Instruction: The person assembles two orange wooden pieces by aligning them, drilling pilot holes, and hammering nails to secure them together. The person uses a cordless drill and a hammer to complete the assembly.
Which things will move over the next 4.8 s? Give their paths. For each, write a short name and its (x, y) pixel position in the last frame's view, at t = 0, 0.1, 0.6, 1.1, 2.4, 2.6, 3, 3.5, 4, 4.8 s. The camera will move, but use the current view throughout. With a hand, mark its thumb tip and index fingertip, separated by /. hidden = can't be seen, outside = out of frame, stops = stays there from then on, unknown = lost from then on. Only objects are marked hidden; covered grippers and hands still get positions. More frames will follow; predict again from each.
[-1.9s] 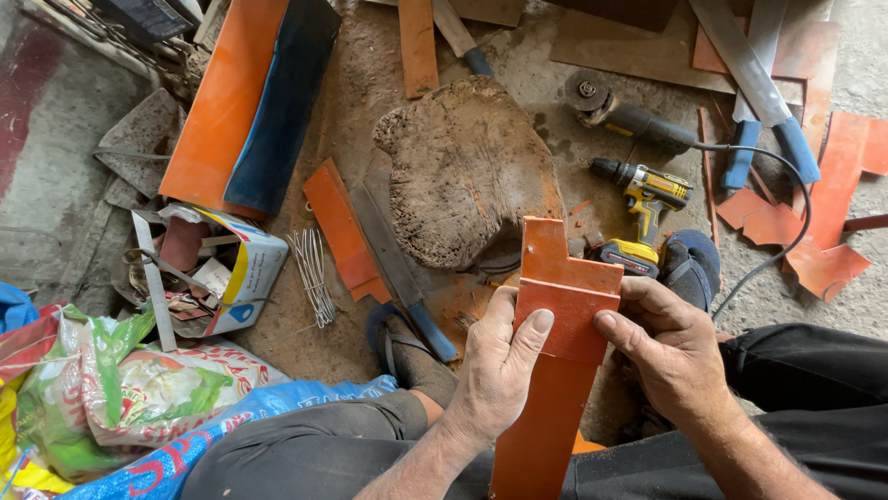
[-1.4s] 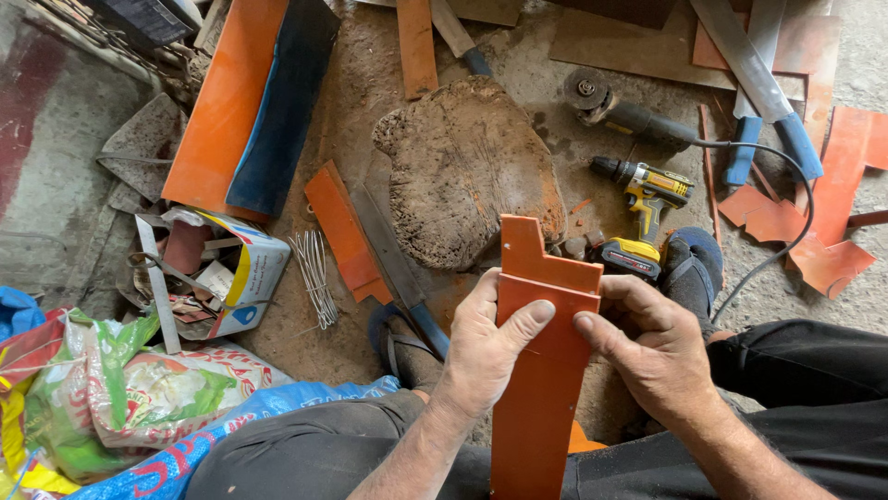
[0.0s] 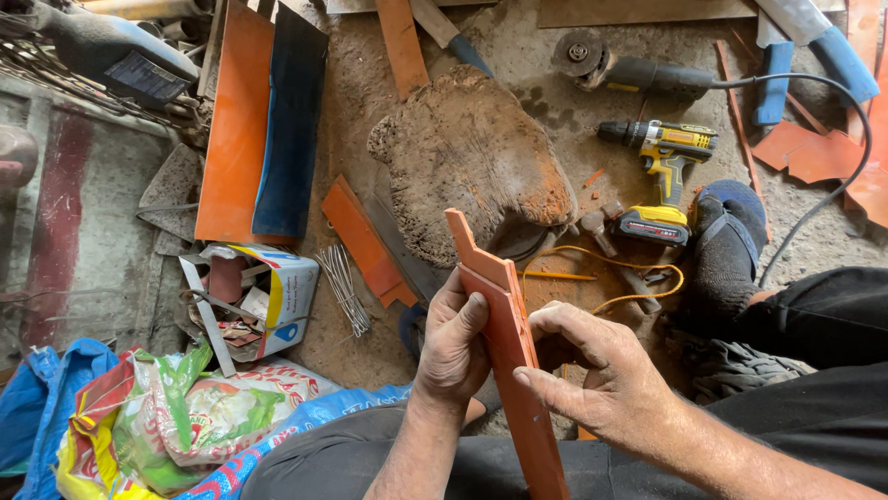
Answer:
orange notched wooden pieces held together: (511, 354) (511, 354) (512, 357) (518, 355) (572, 337) (574, 336) (570, 336) (568, 332) (563, 329) (551, 350)
left hand: (476, 295)/(491, 265) (476, 295)/(491, 265) (475, 301)/(491, 271) (488, 307)/(501, 279) (546, 390)/(537, 331) (544, 395)/(538, 345) (531, 408)/(528, 355) (529, 404)/(523, 357) (519, 394)/(522, 358) (519, 341)/(527, 327)
right hand: (520, 377)/(520, 335) (521, 378)/(521, 336) (523, 372)/(522, 333) (534, 353)/(531, 313) (626, 285)/(603, 260) (624, 286)/(608, 274) (610, 296)/(598, 279) (608, 299)/(593, 280) (612, 293)/(597, 280) (609, 318)/(591, 279)

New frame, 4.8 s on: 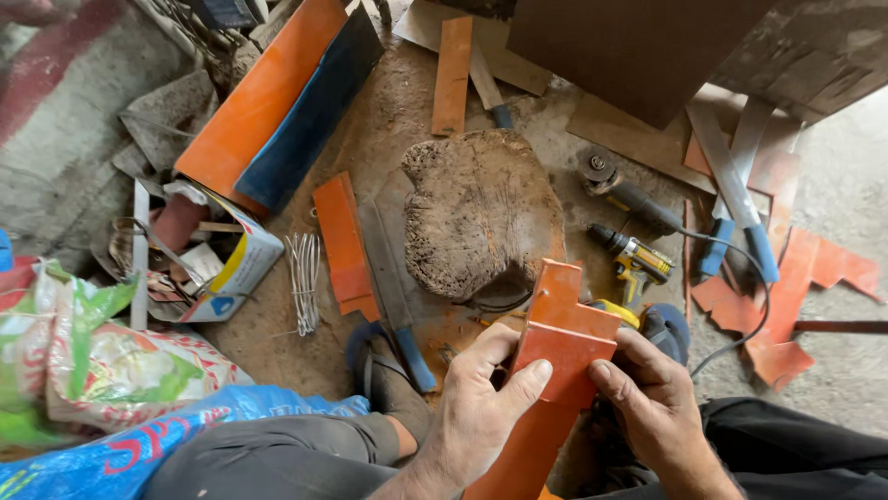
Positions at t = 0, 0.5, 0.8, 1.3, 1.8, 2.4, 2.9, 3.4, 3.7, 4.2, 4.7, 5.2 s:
orange notched wooden pieces held together: (551, 385) (554, 379) (546, 379) (543, 387) (541, 383) (540, 382) (552, 384) (585, 376) (591, 375) (585, 374) (584, 377) (517, 383)
left hand: (544, 365)/(547, 356) (555, 333)/(555, 306) (546, 324)/(550, 301) (537, 314)/(538, 284) (531, 309)/(515, 272) (525, 309)/(506, 267) (544, 320)/(521, 273) (588, 402)/(584, 364) (577, 407)/(580, 365) (571, 407)/(574, 364) (567, 406)/(569, 362) (516, 336)/(519, 316)
right hand: (601, 371)/(586, 334) (596, 340)/(584, 313) (589, 331)/(575, 310) (599, 330)/(566, 312) (573, 362)/(563, 311) (571, 356)/(558, 312) (580, 352)/(569, 318) (618, 358)/(602, 326) (618, 359)/(603, 336) (613, 355)/(602, 331) (614, 360)/(603, 336) (558, 378)/(553, 325)

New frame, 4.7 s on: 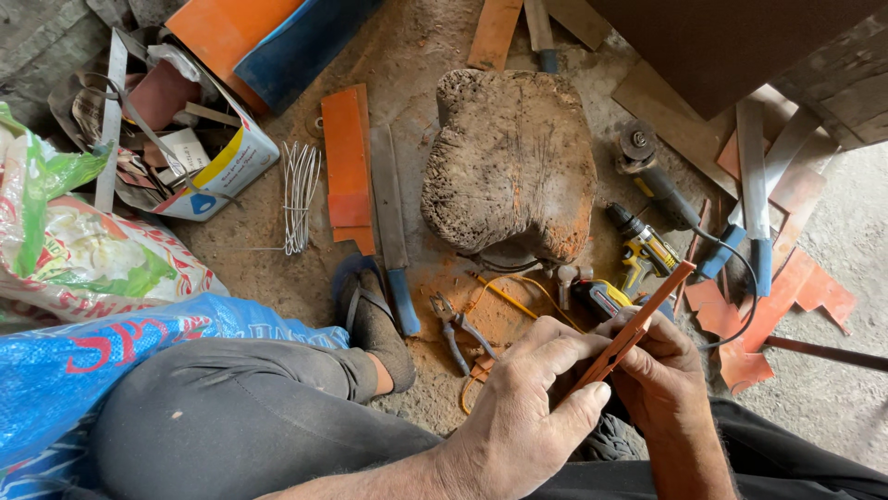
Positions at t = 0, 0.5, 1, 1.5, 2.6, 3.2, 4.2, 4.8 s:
orange notched wooden pieces held together: (605, 362) (535, 357) (538, 363) (542, 364) (540, 365) (567, 340) (597, 329) (603, 335)
left hand: (601, 393)/(607, 348) (550, 310)/(552, 289) (522, 300)/(533, 273) (516, 298)/(527, 273) (533, 305)/(538, 282) (585, 360)/(583, 325) (564, 375)/(561, 330) (565, 370)/(576, 336)
right hand: (630, 349)/(621, 323) (577, 358)/(578, 304) (550, 386)/(569, 303) (569, 388)/(568, 310) (556, 386)/(561, 314) (602, 331)/(590, 296) (603, 331)/(606, 309) (608, 332)/(602, 310)

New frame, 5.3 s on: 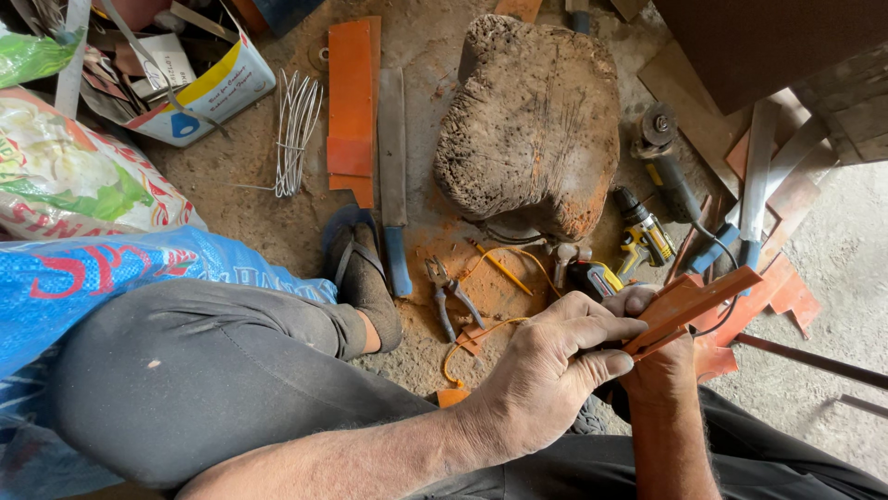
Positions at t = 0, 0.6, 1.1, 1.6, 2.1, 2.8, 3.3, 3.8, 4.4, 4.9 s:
orange notched wooden pieces held together: (655, 326) (646, 325) (592, 330) (597, 336) (643, 348) (573, 342) (614, 349) (618, 352) stops
left hand: (632, 368)/(644, 330) (621, 358)/(633, 327) (619, 348)/(624, 306) (625, 355)/(637, 311) (648, 384)/(654, 337) (599, 277)/(601, 267) (603, 268)/(618, 261) (595, 266)/(612, 261) (603, 274)/(615, 276) (592, 276)/(609, 274)
right hand: (645, 330)/(636, 306) (637, 329)/(628, 304) (632, 318)/(623, 292) (632, 318)/(623, 300) (648, 317)/(640, 308) (612, 322)/(608, 286) (626, 374)/(651, 297) (639, 389)/(660, 304) (634, 390)/(665, 313) (644, 393)/(665, 312)

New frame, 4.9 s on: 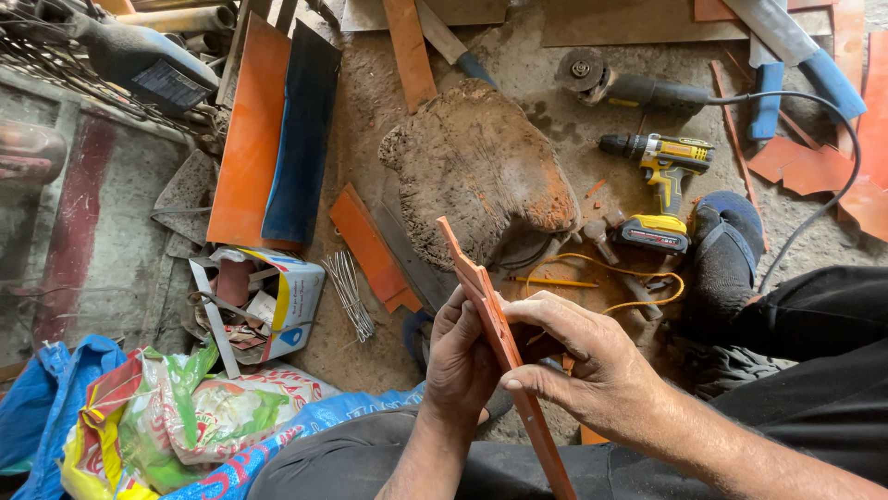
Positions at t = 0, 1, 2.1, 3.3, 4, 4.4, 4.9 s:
orange notched wooden pieces held together: (508, 357) (508, 362) (525, 349) (530, 343) (483, 304) (510, 308) (557, 281)
yellow and black cordless drill: (667, 169) (667, 169) (667, 169) (667, 169) (667, 169) (687, 169) (693, 130)
left hand: (466, 302)/(486, 288) (468, 307)/(487, 306) (505, 312)/(507, 295) (504, 283)/(511, 285) (459, 256)/(457, 273) (497, 256)/(492, 270) (539, 239)/(535, 253)
right hand: (503, 388)/(491, 308) (501, 402)/(492, 325) (554, 303)/(544, 278) (546, 283)/(540, 263) (693, 131)/(704, 134) (683, 168)/(691, 167) (704, 153)/(709, 136)

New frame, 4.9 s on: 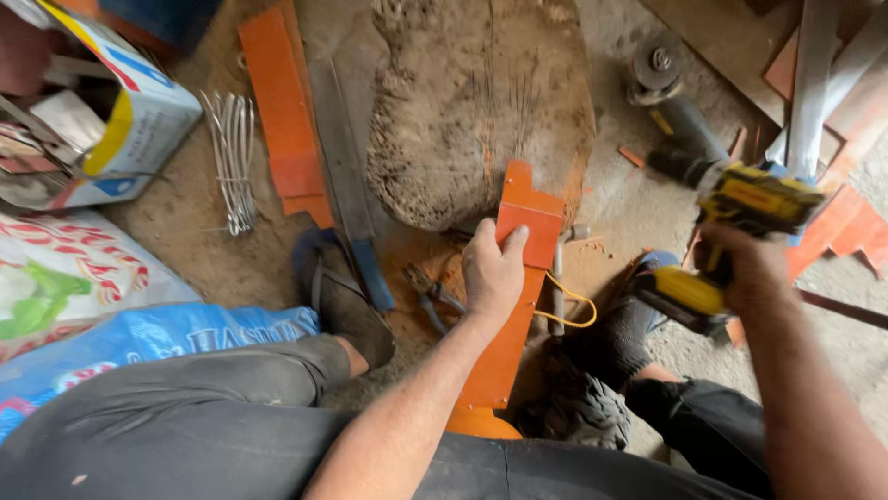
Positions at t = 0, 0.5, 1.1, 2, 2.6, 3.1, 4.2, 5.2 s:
orange notched wooden pieces held together: (516, 285) (525, 274) (532, 250) (532, 251) (531, 254) (533, 254) (539, 256) (544, 252)
yellow and black cordless drill: (733, 215) (746, 319) (668, 307) (662, 304) (653, 298) (662, 290) (639, 282) (623, 275)
left hand: (523, 229)/(505, 238) (531, 228)/(513, 237) (533, 228)/(520, 235) (535, 229)/(523, 233) (536, 229)/(522, 234) (540, 229)/(528, 235) (547, 228)/(535, 233) (549, 228)/(534, 233)
right hand: (703, 229)/(714, 215) (696, 351)/(707, 323) (662, 360)/(642, 335) (653, 354)/(647, 331) (655, 349)/(650, 330) (679, 342)/(669, 317) (657, 332)/(654, 306) (638, 322)/(631, 301)

